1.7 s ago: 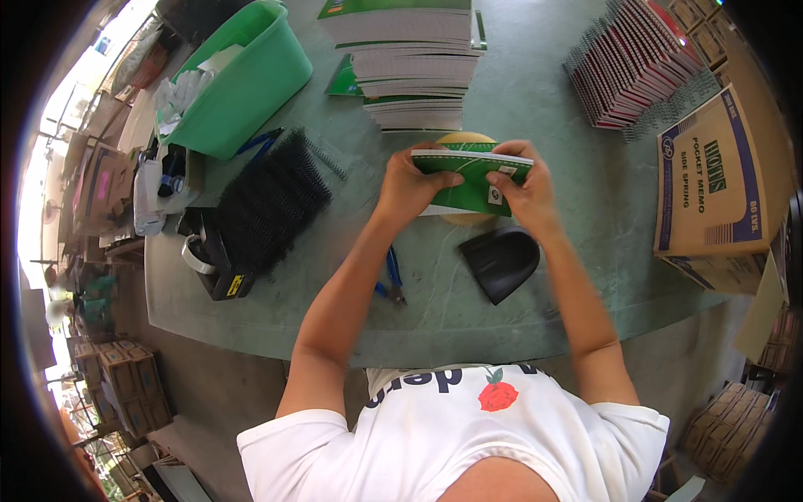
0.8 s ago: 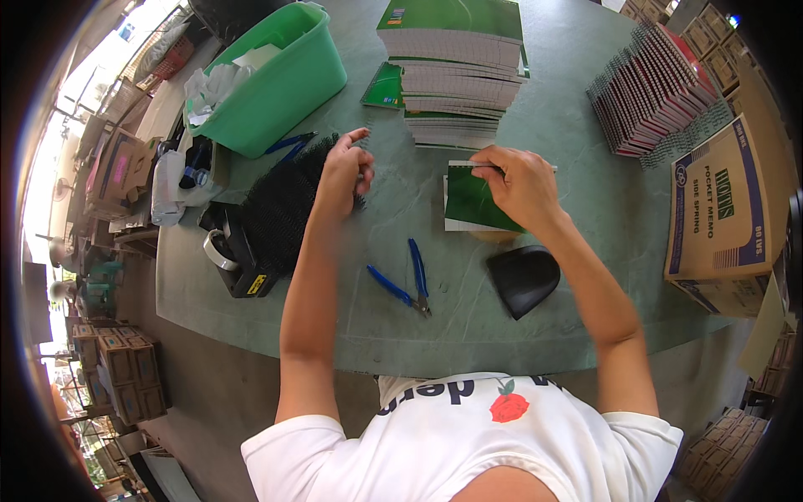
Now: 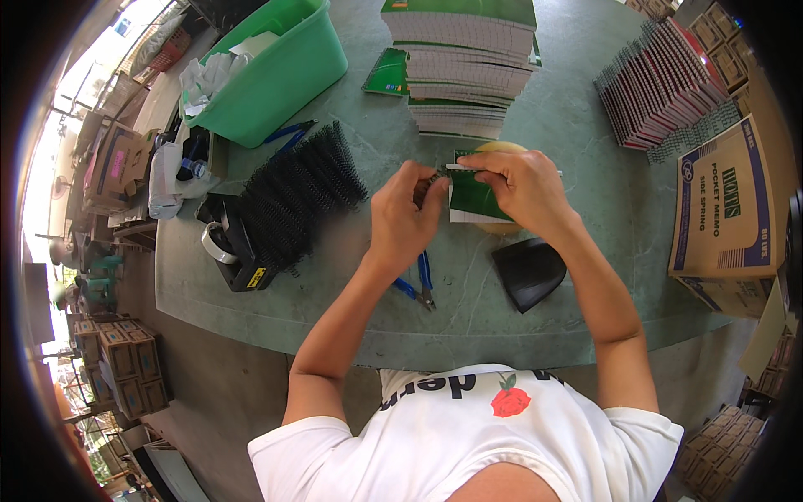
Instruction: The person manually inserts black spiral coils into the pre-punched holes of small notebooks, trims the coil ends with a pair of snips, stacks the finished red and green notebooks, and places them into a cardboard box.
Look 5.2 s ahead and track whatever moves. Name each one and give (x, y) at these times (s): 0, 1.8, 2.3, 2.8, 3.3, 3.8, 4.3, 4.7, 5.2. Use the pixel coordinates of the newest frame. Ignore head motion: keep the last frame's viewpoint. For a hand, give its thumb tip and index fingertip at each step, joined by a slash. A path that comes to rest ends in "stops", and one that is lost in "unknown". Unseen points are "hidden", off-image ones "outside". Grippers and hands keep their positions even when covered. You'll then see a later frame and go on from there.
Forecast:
green pocket notebook: (489, 188) (505, 177) (504, 174) (509, 172) (524, 180) (534, 195) (511, 191) (462, 168) (629, 205)
black rounded pad: (529, 271) (444, 162) (475, 213) (486, 232) (495, 223) (484, 275) stops
black spiral coil: (429, 182) hidden (436, 165) (466, 158) (459, 163) (475, 170) (459, 166) (459, 157) (615, 202)
left hand: (441, 181)/(435, 177) (432, 169)/(447, 151) (461, 188)/(478, 169) (483, 179)/(502, 159) (498, 177)/(509, 154) (511, 190)/(535, 168) (529, 185)/(541, 175) (533, 186)/(542, 174) (370, 158)/(350, 159)
right hand: (487, 176)/(467, 161) (513, 178)/(507, 163) (512, 179)/(506, 164) (511, 182)/(505, 164) (503, 189)/(493, 172) (513, 179)/(508, 166) (513, 186)/(508, 182) (517, 185)/(509, 178) (624, 236)/(625, 217)

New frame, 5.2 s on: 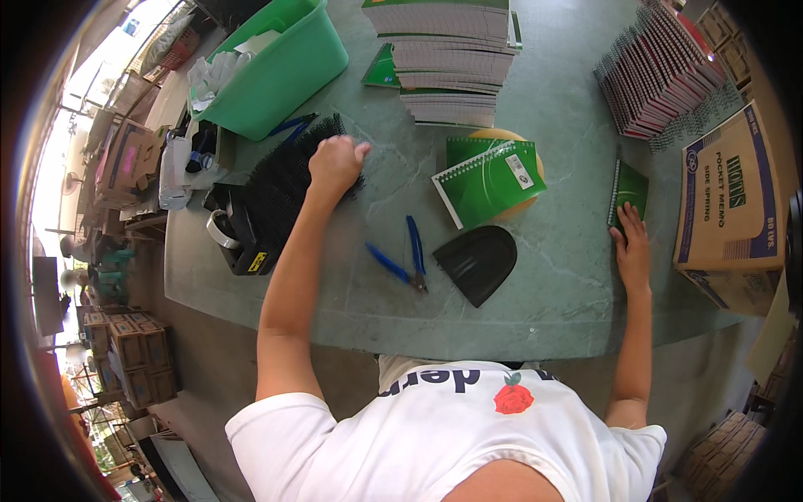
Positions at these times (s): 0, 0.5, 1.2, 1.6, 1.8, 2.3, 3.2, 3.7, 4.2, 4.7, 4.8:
green pocket notebook: (489, 183) (483, 188) (493, 158) (477, 165) (483, 166) (482, 170) (477, 165) (477, 168) (504, 164) (507, 170) (492, 170)
black rounded pad: (478, 262) (478, 262) (478, 262) (478, 262) (478, 262) (478, 262) (478, 262) (488, 268) (455, 186) (442, 163) (471, 247)
black spiral coil: hidden hidden (352, 134) (363, 159) (412, 169) (426, 156) (416, 153) (409, 153) (421, 144) (425, 153) (425, 155)
left hand: (369, 148)/(350, 150) (369, 159)/(342, 154) (363, 146)/(349, 144) (374, 151)/(376, 121) (429, 177)/(431, 152) (434, 161)/(428, 163) (433, 158)/(426, 142) (485, 256)/(495, 222) (444, 177)/(461, 153) (451, 178)/(454, 147) (467, 210)/(474, 181)
right hand: (626, 227)/(626, 207) (466, 185)/(455, 154) (467, 142)/(466, 131) (463, 146)/(458, 137) (465, 153)/(461, 143) (465, 156)/(458, 148) (461, 152)/(460, 138) (489, 157)/(489, 142) (511, 165)/(505, 150) (512, 168)/(508, 154) (506, 169)/(506, 152)

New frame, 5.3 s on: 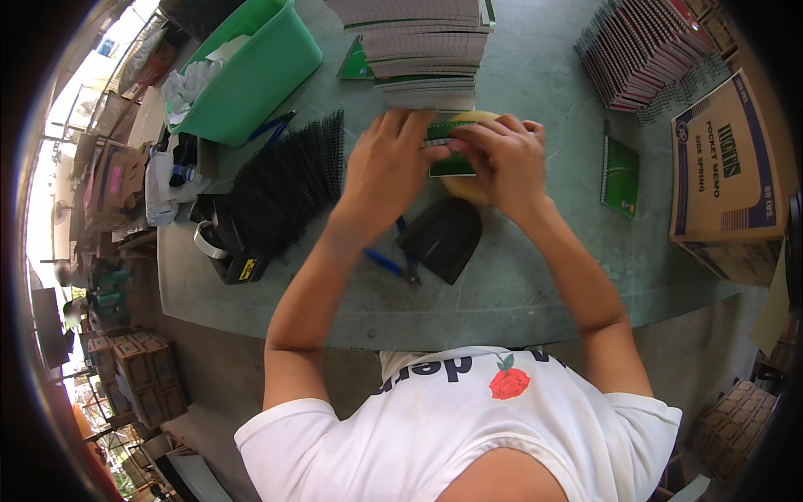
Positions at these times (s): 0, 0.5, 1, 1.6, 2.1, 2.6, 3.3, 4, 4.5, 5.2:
green pocket notebook: (462, 157) (459, 153) (462, 154) (459, 153) (483, 151) (500, 151) (467, 148) (464, 146) (458, 146) (615, 125)
black rounded pad: (443, 237) (443, 237) (455, 240) (454, 244) (421, 132) (467, 167) (491, 240) (482, 239) stops
black spiral coil: (424, 143) (427, 140) (404, 148) (403, 144) (416, 144) (431, 143) (450, 132) (438, 132) (438, 133) (654, 128)
left hand: (427, 148)/(427, 128) (441, 148)/(421, 131) (446, 230)/(444, 199) (444, 237)/(452, 203) (434, 159)/(443, 132) (449, 156)/(463, 133) (494, 214)/(510, 192) (520, 158)/(522, 140) (517, 163)/(526, 148) (557, 193)/(568, 161)
right hand: (458, 143)/(458, 137) (462, 146)/(466, 131) (460, 145)/(464, 132) (465, 143)/(468, 137) (502, 149)/(495, 132) (502, 154)/(493, 135) (507, 160)/(498, 136) (512, 160)/(512, 149) (515, 162)/(513, 147) (633, 132)/(627, 120)

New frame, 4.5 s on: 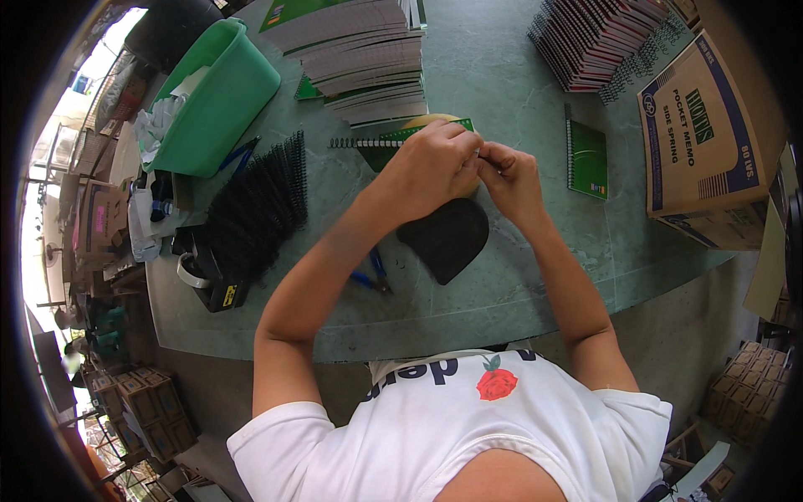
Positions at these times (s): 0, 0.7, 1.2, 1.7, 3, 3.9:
green pocket notebook: (408, 153) (571, 107) (585, 159) stops
green pocket notebook: (459, 125) (459, 125) (459, 125) (437, 151) (420, 161) (434, 167)
black spiral coil: (386, 143) (612, 104) (566, 151) (569, 158) stops
black spiral coil: hidden hidden hidden (288, 147) (367, 166) (376, 163)
left hand: (470, 162)/(477, 146) (509, 186)/(517, 152) (303, 163)/(287, 164) (290, 152)/(281, 163) (378, 168)/(376, 154) (375, 174)/(368, 160)
right hand: (471, 161)/(468, 146) (591, 112)/(584, 101) (607, 167)/(613, 159) (398, 189)/(393, 160) (416, 153)/(399, 138) (405, 156)/(398, 140)

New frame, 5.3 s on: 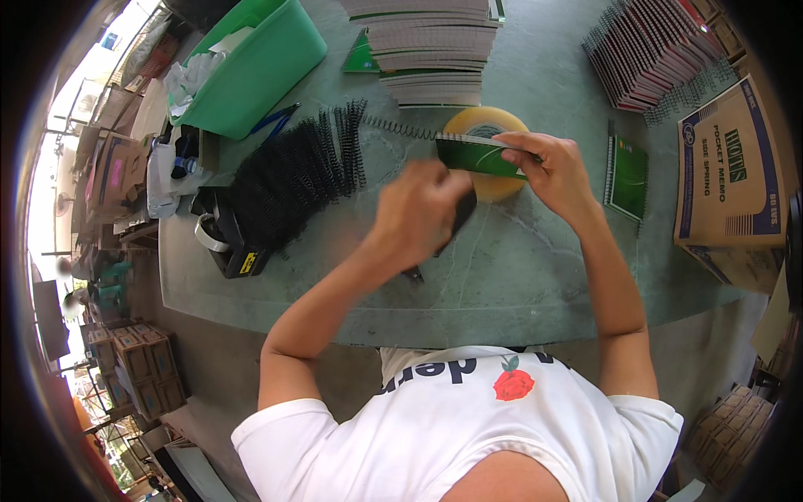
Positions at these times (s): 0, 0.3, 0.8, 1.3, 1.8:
black rounded pad: (457, 213) (458, 202) (462, 207) (464, 222) (467, 235)
black spiral coil: (412, 131) (413, 131) (432, 144) (446, 147) (419, 141)
left hand: (440, 188)/(454, 164) (442, 169)/(453, 146) (449, 168)/(455, 143) (457, 163)/(442, 150) (453, 226)/(456, 186)
right hand: (506, 153)/(499, 138) (511, 155)/(505, 140) (478, 151)/(476, 136) (477, 149)/(479, 138) (474, 147)/(475, 131)

